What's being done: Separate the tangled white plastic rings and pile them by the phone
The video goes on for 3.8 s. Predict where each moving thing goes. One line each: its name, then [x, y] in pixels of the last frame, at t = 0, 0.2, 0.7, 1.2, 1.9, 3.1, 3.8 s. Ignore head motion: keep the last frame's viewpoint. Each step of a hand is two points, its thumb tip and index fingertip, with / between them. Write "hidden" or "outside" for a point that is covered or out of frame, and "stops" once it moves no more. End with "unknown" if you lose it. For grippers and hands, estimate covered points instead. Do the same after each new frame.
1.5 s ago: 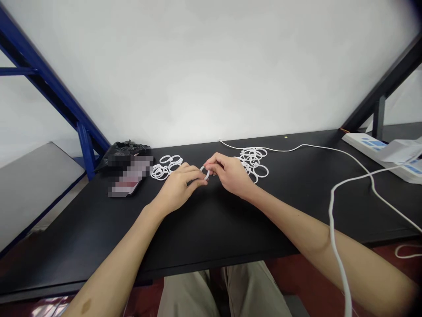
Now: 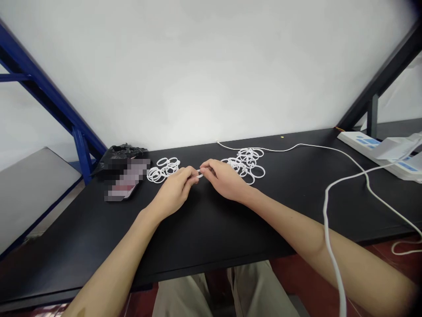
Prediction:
white plastic ring: hidden hidden hidden hidden hidden [201, 169] [188, 167]
left hand: [196, 177]/[197, 182] [195, 175]/[196, 179] [203, 182]/[197, 188] [179, 169]/[175, 179] [194, 175]/[193, 179] [200, 171]/[200, 177] [191, 169]/[188, 176]
right hand: [202, 169]/[201, 171] [203, 165]/[202, 170] [201, 170]/[200, 177] [206, 179]/[212, 181] [203, 173]/[209, 177] [200, 167]/[199, 168] [202, 170]/[206, 171]

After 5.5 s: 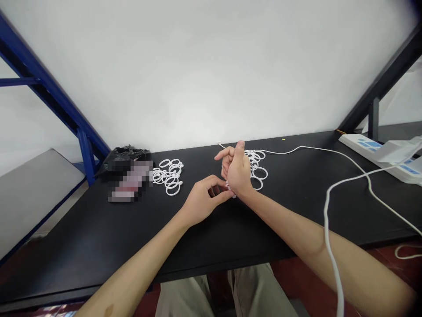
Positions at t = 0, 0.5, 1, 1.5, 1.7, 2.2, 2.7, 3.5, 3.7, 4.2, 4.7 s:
white plastic ring: [229, 188] [206, 170] [204, 173] [203, 172] [203, 173] [203, 174] [194, 169] hidden hidden hidden hidden
left hand: [232, 192]/[228, 191] [206, 172]/[208, 177] [208, 176]/[207, 174] [208, 178]/[207, 184] [208, 179]/[206, 185] [208, 178]/[206, 184] [199, 173]/[197, 178] [181, 171]/[178, 170] [192, 173]/[193, 169] [198, 175]/[202, 181] [202, 176]/[202, 178]

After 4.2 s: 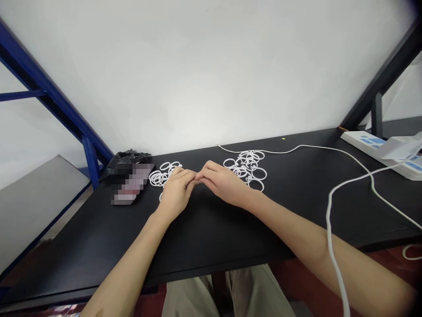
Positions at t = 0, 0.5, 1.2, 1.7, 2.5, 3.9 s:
left hand: [197, 177]/[201, 182] [201, 178]/[201, 180] [204, 180]/[205, 182] [204, 180]/[203, 184] [178, 177]/[175, 181] [202, 183]/[205, 188]
right hand: [201, 180]/[196, 182] [203, 169]/[205, 175] [205, 168]/[205, 172] [205, 167]/[203, 170] [222, 172]/[218, 171] [207, 164]/[202, 170]

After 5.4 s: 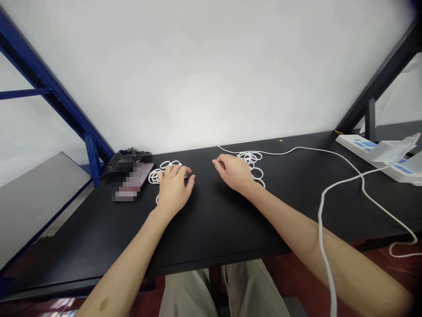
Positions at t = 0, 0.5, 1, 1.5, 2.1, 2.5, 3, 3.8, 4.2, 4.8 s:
white plastic ring: hidden hidden [217, 184] [204, 173] [202, 174] [185, 176] [186, 177] stops
white plastic ring: hidden hidden hidden hidden hidden hidden hidden hidden [218, 191] [198, 176]
left hand: [192, 176]/[191, 175] [207, 182]/[209, 171] [216, 185]/[216, 193] [204, 176]/[203, 183] [202, 175]/[203, 180] [187, 176]/[186, 178] [192, 176]/[190, 178] [214, 188]/[217, 182] [216, 187]/[213, 195] [204, 176]/[201, 182]
right hand: [215, 161]/[218, 167] [207, 163]/[207, 168] [211, 157]/[209, 169] [204, 165]/[205, 173] [205, 167]/[204, 172] [219, 169]/[221, 169] [218, 168]/[220, 169] [203, 166]/[203, 170] [210, 158]/[206, 170] [204, 166]/[212, 178]

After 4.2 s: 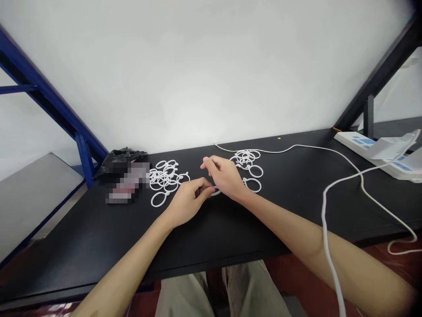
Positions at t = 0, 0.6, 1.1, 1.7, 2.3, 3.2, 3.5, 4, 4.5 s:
white plastic ring: [215, 191] [194, 176] [198, 175] hidden hidden hidden hidden hidden hidden
white plastic ring: hidden hidden hidden hidden hidden [206, 173] [197, 170] stops
left hand: [213, 187]/[210, 196] [200, 175]/[198, 181] [200, 175]/[200, 181] [171, 171]/[170, 171] [194, 176]/[192, 172] [202, 177]/[205, 183] [191, 170]/[196, 175] stops
right hand: [206, 157]/[203, 169] [200, 165]/[209, 177] [200, 167]/[210, 182] [202, 163]/[206, 179] [202, 164]/[204, 177] [205, 158]/[210, 173] [202, 161]/[208, 180] [203, 160]/[211, 177] [202, 162]/[207, 177]

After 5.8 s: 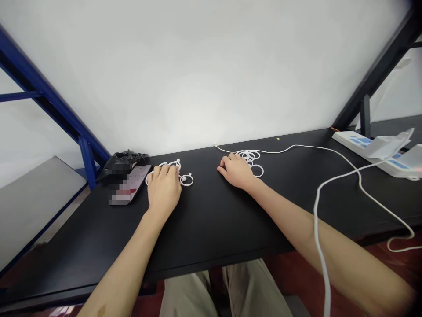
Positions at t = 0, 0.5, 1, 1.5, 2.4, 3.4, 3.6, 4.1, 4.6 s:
white plastic ring: hidden hidden hidden [205, 173] [197, 177] [168, 162] [167, 175] hidden hidden
left hand: [180, 173]/[181, 172] [178, 176]/[175, 175] [208, 185]/[210, 177] [200, 177]/[201, 181] [201, 178]/[197, 194] [170, 164]/[171, 166] [173, 169]/[174, 172] [199, 183]/[202, 180] [194, 182]/[196, 182]
right hand: [219, 166]/[222, 167] [222, 163]/[223, 164] [205, 162]/[202, 162] [206, 160]/[206, 172] [199, 171]/[210, 186] [219, 157]/[223, 165] [223, 159]/[229, 161] [224, 165]/[225, 165] [227, 163]/[228, 160]

